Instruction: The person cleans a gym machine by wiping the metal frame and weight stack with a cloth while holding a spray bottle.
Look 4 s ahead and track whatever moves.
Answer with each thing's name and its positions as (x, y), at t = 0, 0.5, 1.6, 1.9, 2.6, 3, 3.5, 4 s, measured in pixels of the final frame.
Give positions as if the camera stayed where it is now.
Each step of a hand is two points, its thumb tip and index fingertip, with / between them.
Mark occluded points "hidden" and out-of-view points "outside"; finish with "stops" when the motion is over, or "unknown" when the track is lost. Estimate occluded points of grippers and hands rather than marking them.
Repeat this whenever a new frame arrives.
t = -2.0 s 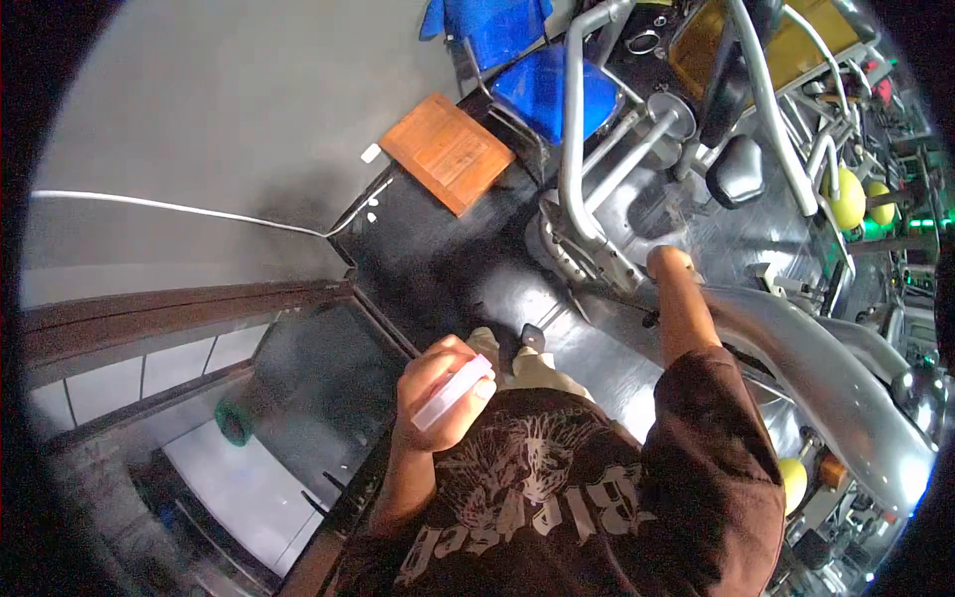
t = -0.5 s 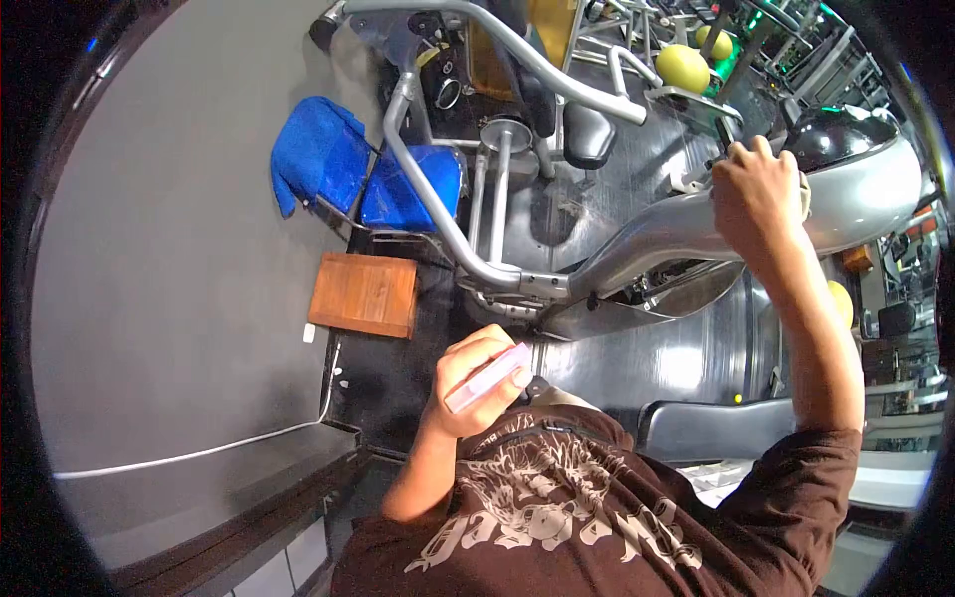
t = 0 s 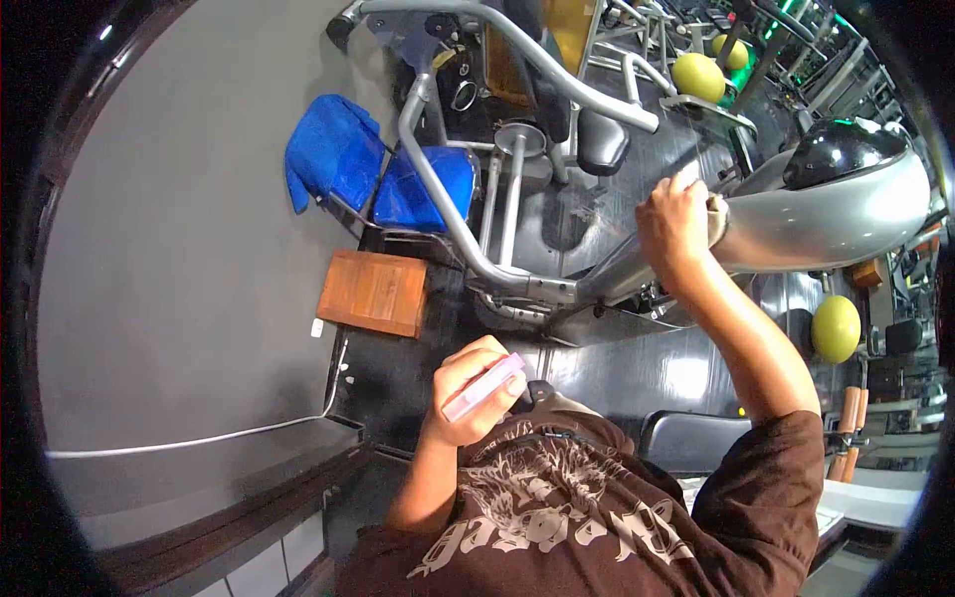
spray bottle with pink top: (482, 388) (482, 393) (504, 395) (499, 400) (506, 392) (534, 384) (531, 379) (560, 376)
gray-brown cleaning cloth: (715, 218) (653, 232) (615, 257) (607, 267) (612, 335) (610, 317) (646, 307) (637, 319)
left hand: (522, 381)/(516, 374) (521, 381)/(513, 375) (540, 379)/(529, 375) (534, 383)/(524, 379) (537, 374)/(529, 370) (570, 373)/(559, 367) (567, 368)/(556, 362) (596, 366)/(586, 358)
right hand: (653, 217)/(663, 213) (610, 248)/(620, 235) (584, 275)/(591, 265) (577, 289)/(581, 284) (618, 310)/(612, 312) (621, 293)/(607, 288) (658, 281)/(641, 276) (643, 288)/(631, 290)

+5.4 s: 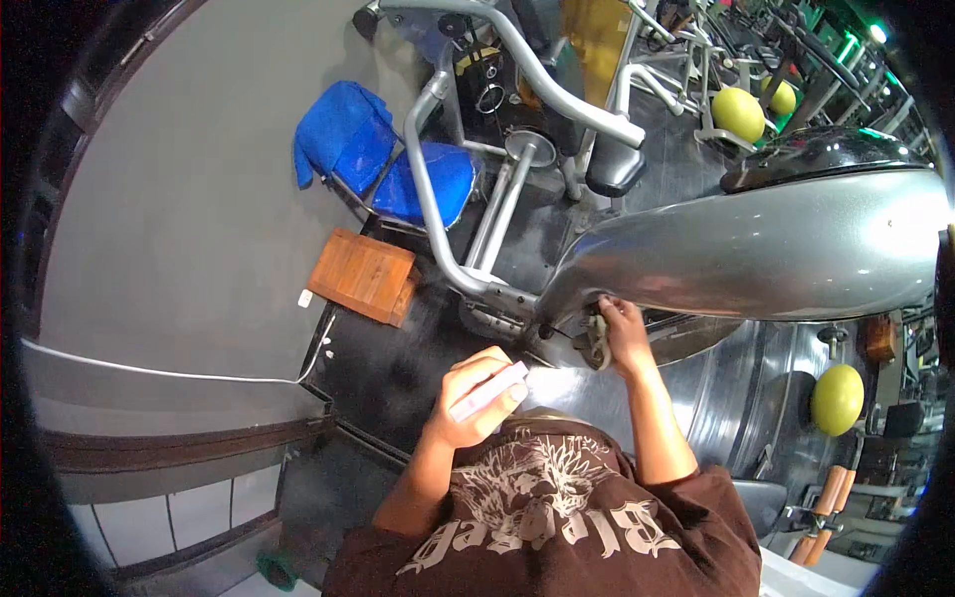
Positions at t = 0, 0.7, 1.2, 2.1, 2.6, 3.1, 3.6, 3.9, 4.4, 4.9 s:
spray bottle with pink top: (486, 393) (471, 385) (464, 389) (448, 405) (483, 400) (485, 400) (476, 398) (483, 395) (452, 397) (436, 399)
gray-brown cleaning cloth: (594, 340) (590, 340) (598, 332) (593, 334) (657, 322) (587, 323) (603, 312) (621, 322) (610, 321) (603, 327)
left hand: (524, 388)/(520, 378) (506, 377)/(503, 368) (495, 383)/(493, 370) (475, 398)/(473, 389) (517, 395)/(516, 382) (518, 399)/(517, 386) (510, 394)/(508, 383) (516, 393)/(515, 380) (484, 394)/(482, 385) (466, 393)/(465, 386)
right hand: (601, 303)/(593, 294) (592, 307)/(589, 314) (591, 316)/(597, 315) (591, 310)/(583, 316) (682, 293)/(679, 283) (590, 325)/(594, 308) (589, 323)/(594, 312) (604, 327)/(611, 309) (609, 331)/(611, 318) (597, 326)/(602, 313)

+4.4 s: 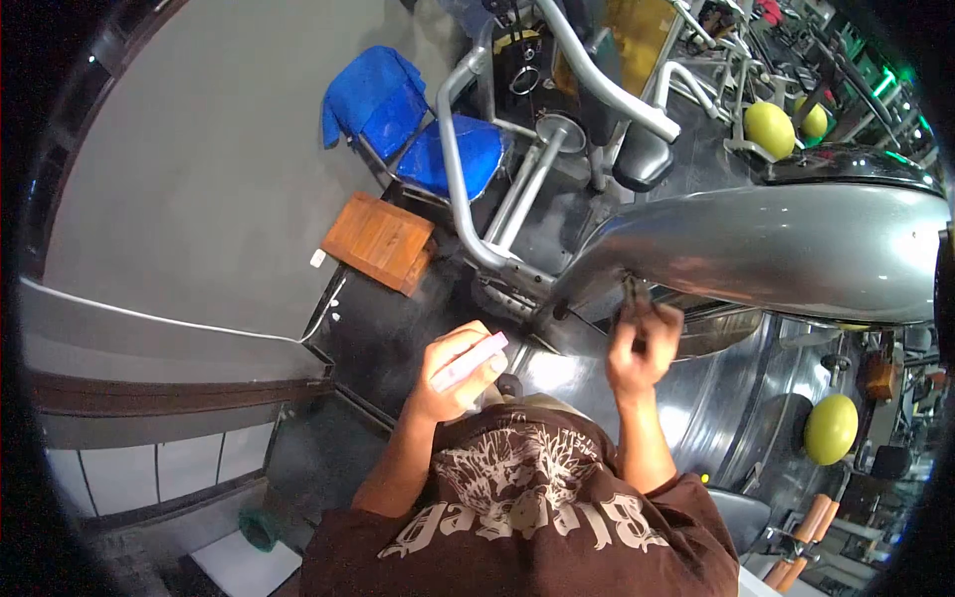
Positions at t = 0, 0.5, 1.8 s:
spray bottle with pink top: (469, 361) (452, 361) (425, 321)
gray-brown cleaning cloth: (634, 303) (625, 309) (612, 292)
left hand: (502, 361)/(500, 352) (484, 358)/(483, 351) (462, 328)/(462, 318)
right hand: (632, 314)/(636, 300) (618, 309)/(626, 295) (602, 294)/(614, 306)

